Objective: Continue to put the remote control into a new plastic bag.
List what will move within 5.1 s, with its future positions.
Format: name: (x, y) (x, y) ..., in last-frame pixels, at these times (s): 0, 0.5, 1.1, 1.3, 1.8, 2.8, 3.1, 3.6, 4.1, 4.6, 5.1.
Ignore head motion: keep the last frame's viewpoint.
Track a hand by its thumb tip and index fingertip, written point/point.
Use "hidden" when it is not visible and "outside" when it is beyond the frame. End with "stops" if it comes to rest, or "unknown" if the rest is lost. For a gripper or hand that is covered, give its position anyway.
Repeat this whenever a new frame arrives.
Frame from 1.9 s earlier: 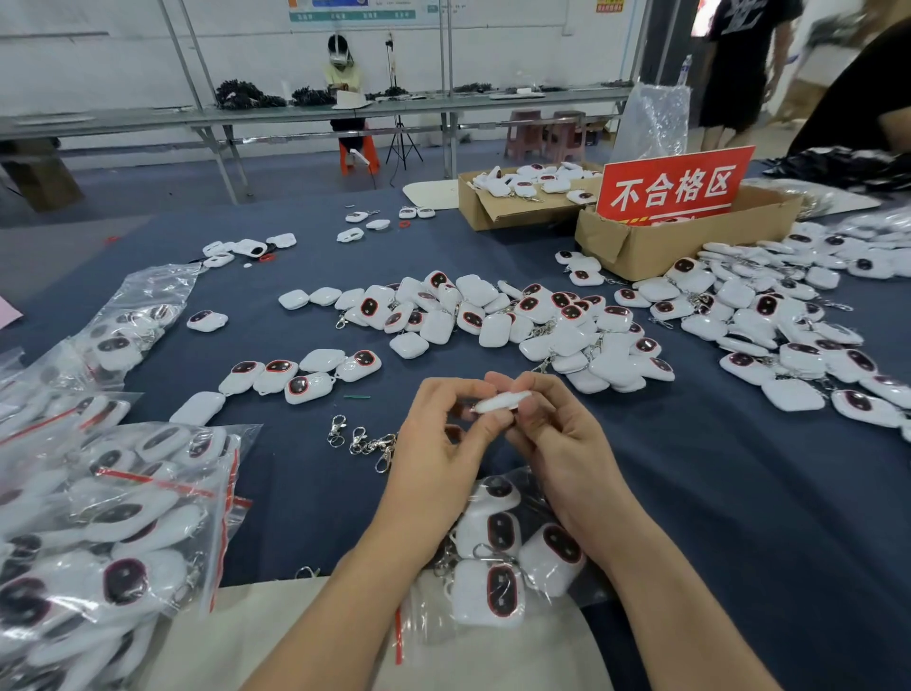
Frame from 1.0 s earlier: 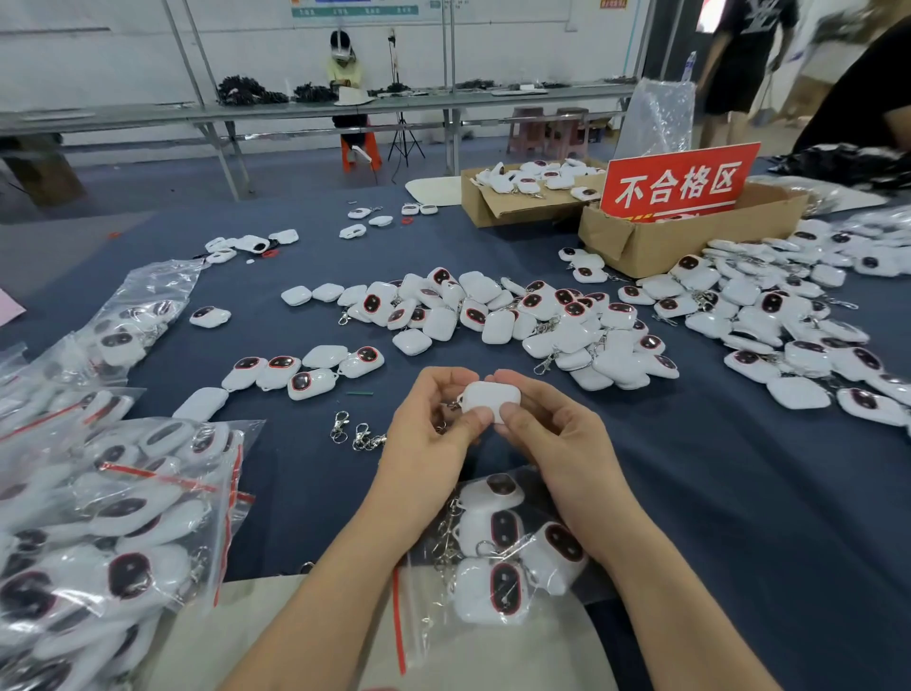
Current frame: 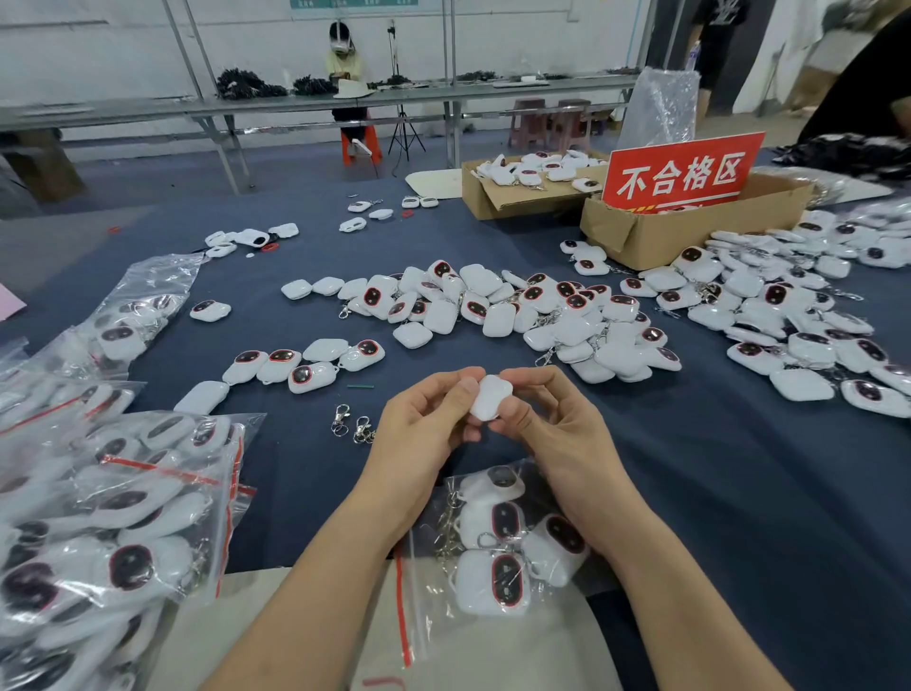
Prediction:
white key-fob remote control: (490, 398) (489, 392) (501, 405) (490, 396) (490, 385) (365, 559) (379, 553) (346, 515) (395, 543) (397, 557) (413, 534)
clear zip bag with red strip: (500, 556) (500, 556) (500, 556) (500, 556) (500, 556) (500, 556) (500, 556) (500, 556) (539, 542) (535, 544) (522, 535)
left hand: (473, 383)/(489, 374) (483, 384)/(479, 360) (488, 391)/(492, 372) (473, 377)/(476, 360) (485, 388)/(481, 357) (342, 580)/(356, 572) (372, 578)/(368, 559) (314, 540)/(343, 519) (366, 564)/(382, 547) (352, 567)/(387, 552) (364, 545)/(403, 522)
right hand: (499, 398)/(496, 378) (499, 389)/(501, 377) (509, 385)/(499, 369) (503, 389)/(494, 358) (502, 396)/(495, 357) (497, 397)/(472, 392) (497, 399)/(469, 394) (487, 405)/(462, 398) (442, 504)/(399, 521) (433, 507)/(409, 528) (437, 485)/(414, 505)

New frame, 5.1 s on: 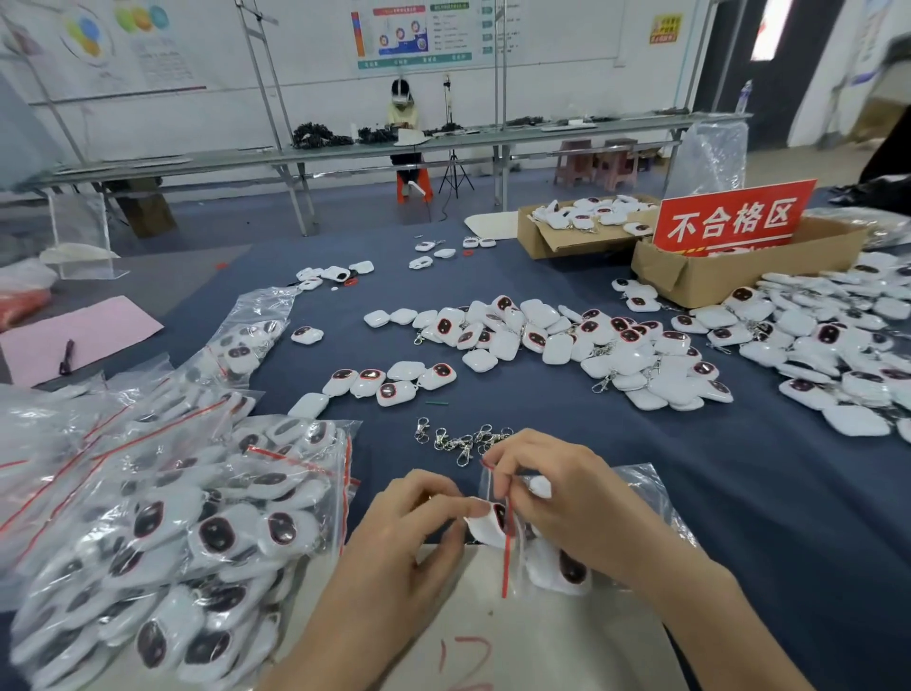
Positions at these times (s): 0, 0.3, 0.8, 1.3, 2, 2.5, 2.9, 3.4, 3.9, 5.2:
white key-fob remote control: (492, 524) (511, 525) (541, 527) stops
white key-fob remote control: hidden hidden hidden hidden (606, 384) (563, 414) (546, 426) (552, 427) stops
clear zip bag with red strip: (588, 530) (585, 530) (567, 549) stops
left hand: (457, 527)/(489, 510) (490, 537)/(502, 527) (441, 501)/(465, 487) (595, 377)/(581, 340) (605, 403)/(601, 382) (549, 415)/(560, 405) (542, 420)/(549, 408) (542, 421)/(559, 415) (545, 422)/(568, 414) (561, 440)/(556, 403)
right hand: (513, 485)/(498, 496) (504, 486)/(490, 501) (599, 398)/(583, 382) (638, 394)/(622, 386) (618, 386)/(609, 381) (565, 422)/(560, 397) (559, 430)/(561, 397) (562, 420)/(556, 413) stops

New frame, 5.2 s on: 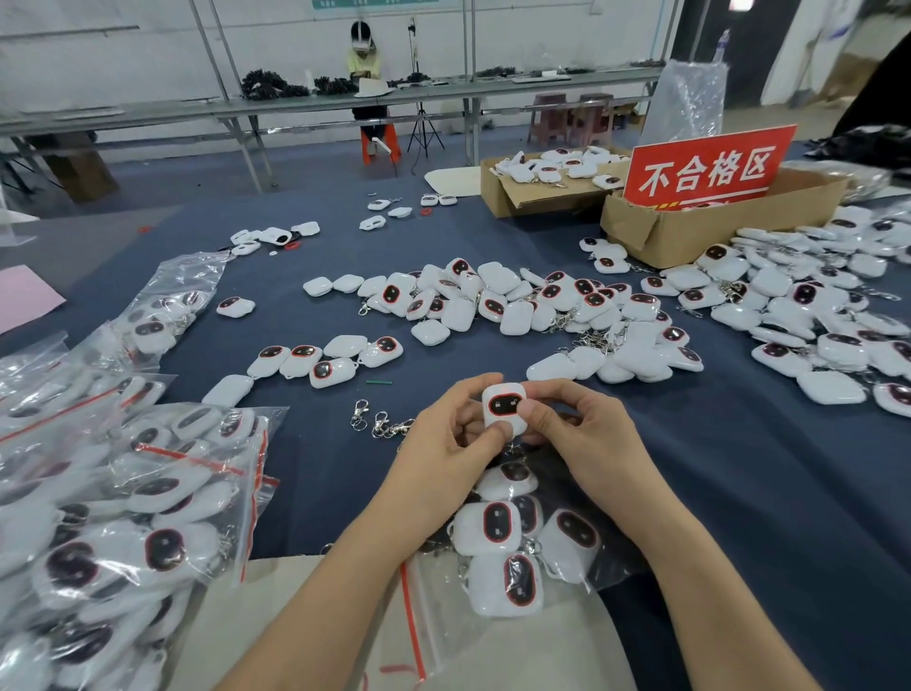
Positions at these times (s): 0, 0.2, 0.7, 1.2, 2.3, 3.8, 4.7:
white key-fob remote control: (505, 409) (495, 396) (507, 402) (501, 396) (509, 404) (501, 404) (446, 367)
left hand: (514, 423)/(508, 379) (497, 402)/(492, 383) (508, 413)/(504, 397) (499, 404)/(494, 366) (505, 407)/(516, 389) (507, 418)/(517, 396) (420, 353)/(444, 341)
right hand: (517, 402)/(513, 394) (515, 400)/(509, 384) (516, 406)/(515, 395) (508, 417)/(509, 380) (514, 409)/(514, 391) (523, 391)/(532, 378) (507, 400)/(496, 390)

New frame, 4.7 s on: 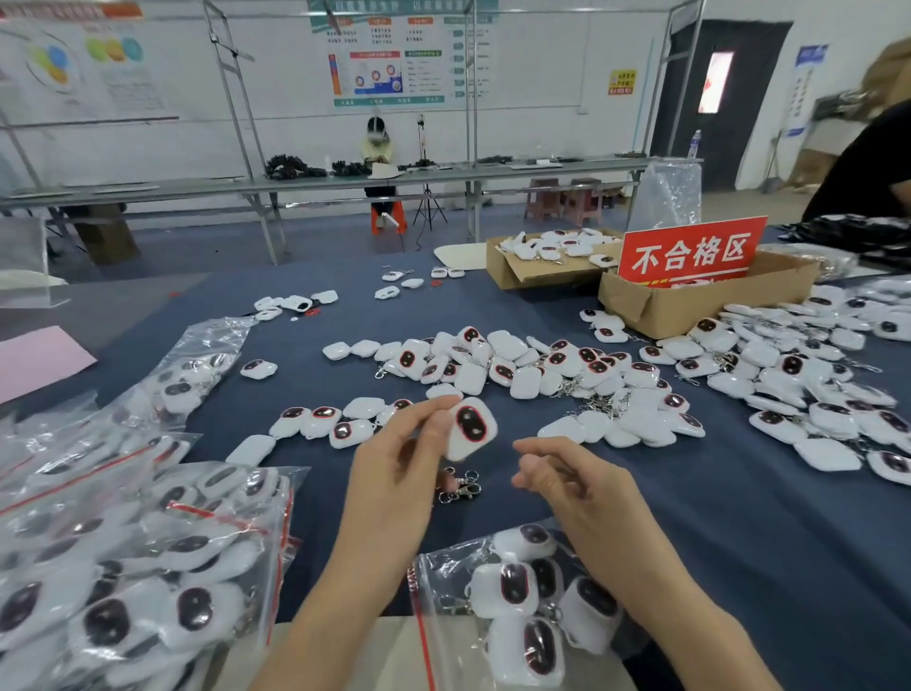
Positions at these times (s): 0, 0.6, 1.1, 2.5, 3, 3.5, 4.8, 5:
white key-fob remote control: (467, 429) (414, 630) (470, 630) (491, 653) stops
white key-fob remote control: (561, 432) (561, 432) (561, 432) (564, 432) (552, 441) (494, 433) (458, 458) (457, 460)
left hand: (443, 416)/(466, 405) (391, 622)/(398, 605) (439, 615)/(446, 609) (393, 467)/(407, 464) (394, 445)/(412, 442) (419, 436)/(436, 437) (454, 449)/(466, 435) (454, 449)/(469, 437)
right hand: (524, 461)/(513, 451) (512, 517)/(482, 515) (534, 521)/(490, 519) (573, 438)/(566, 404) (535, 448)/(556, 421) (480, 433)/(493, 414) (461, 453)/(459, 449) (462, 456)/(459, 455)

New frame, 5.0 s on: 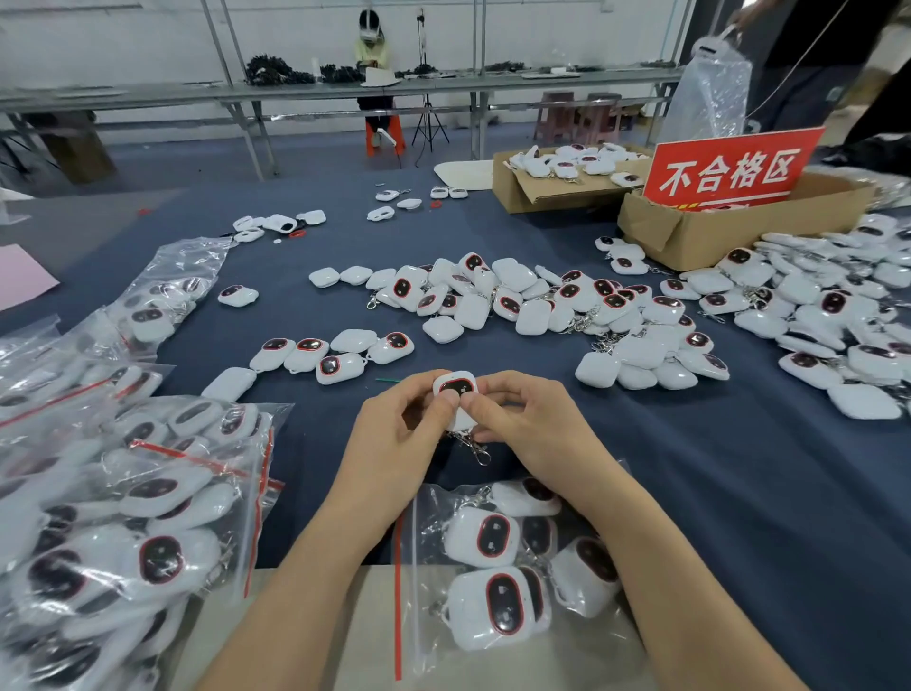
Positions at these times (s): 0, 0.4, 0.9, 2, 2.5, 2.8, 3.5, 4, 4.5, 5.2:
right hand: (462, 397)/(459, 396) (468, 387)/(461, 381) (470, 385)/(463, 383) (465, 391)/(461, 385) (464, 392)/(461, 391) (465, 392)/(463, 390) (459, 397)/(454, 384) (474, 380)/(455, 377) (473, 379)/(453, 378) (469, 388)/(455, 381)

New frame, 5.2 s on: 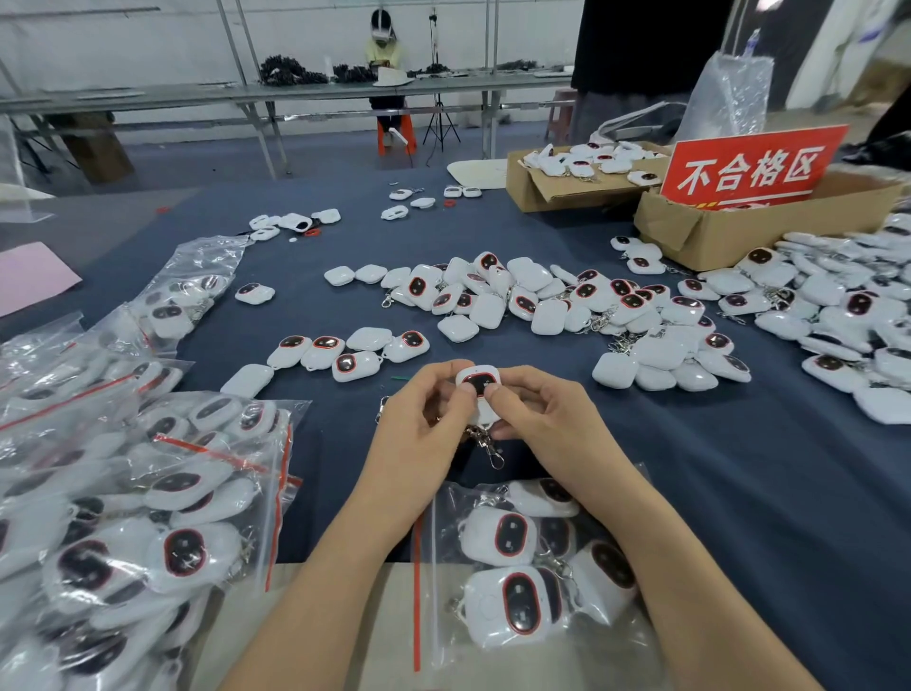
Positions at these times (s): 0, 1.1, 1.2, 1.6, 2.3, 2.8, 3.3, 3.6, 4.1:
white key-fob remote control: (480, 393) (477, 465) (477, 465) (478, 460) (480, 385) (478, 389) (477, 385) (469, 390) (441, 373)
left hand: (471, 382)/(481, 369) (463, 400)/(488, 385) (457, 396)/(481, 385) (443, 390)/(470, 379) (454, 373)/(474, 356) (465, 397)/(479, 366) (465, 380)/(471, 358) (466, 387)/(461, 365) (429, 350)/(430, 342)
right hand: (487, 387)/(472, 380) (492, 382)/(481, 386) (489, 384)/(475, 385) (469, 473)/(476, 445) (473, 409)/(485, 367) (483, 394)/(489, 381) (488, 390)/(492, 376) (470, 407)/(489, 401) (480, 383)/(470, 383)

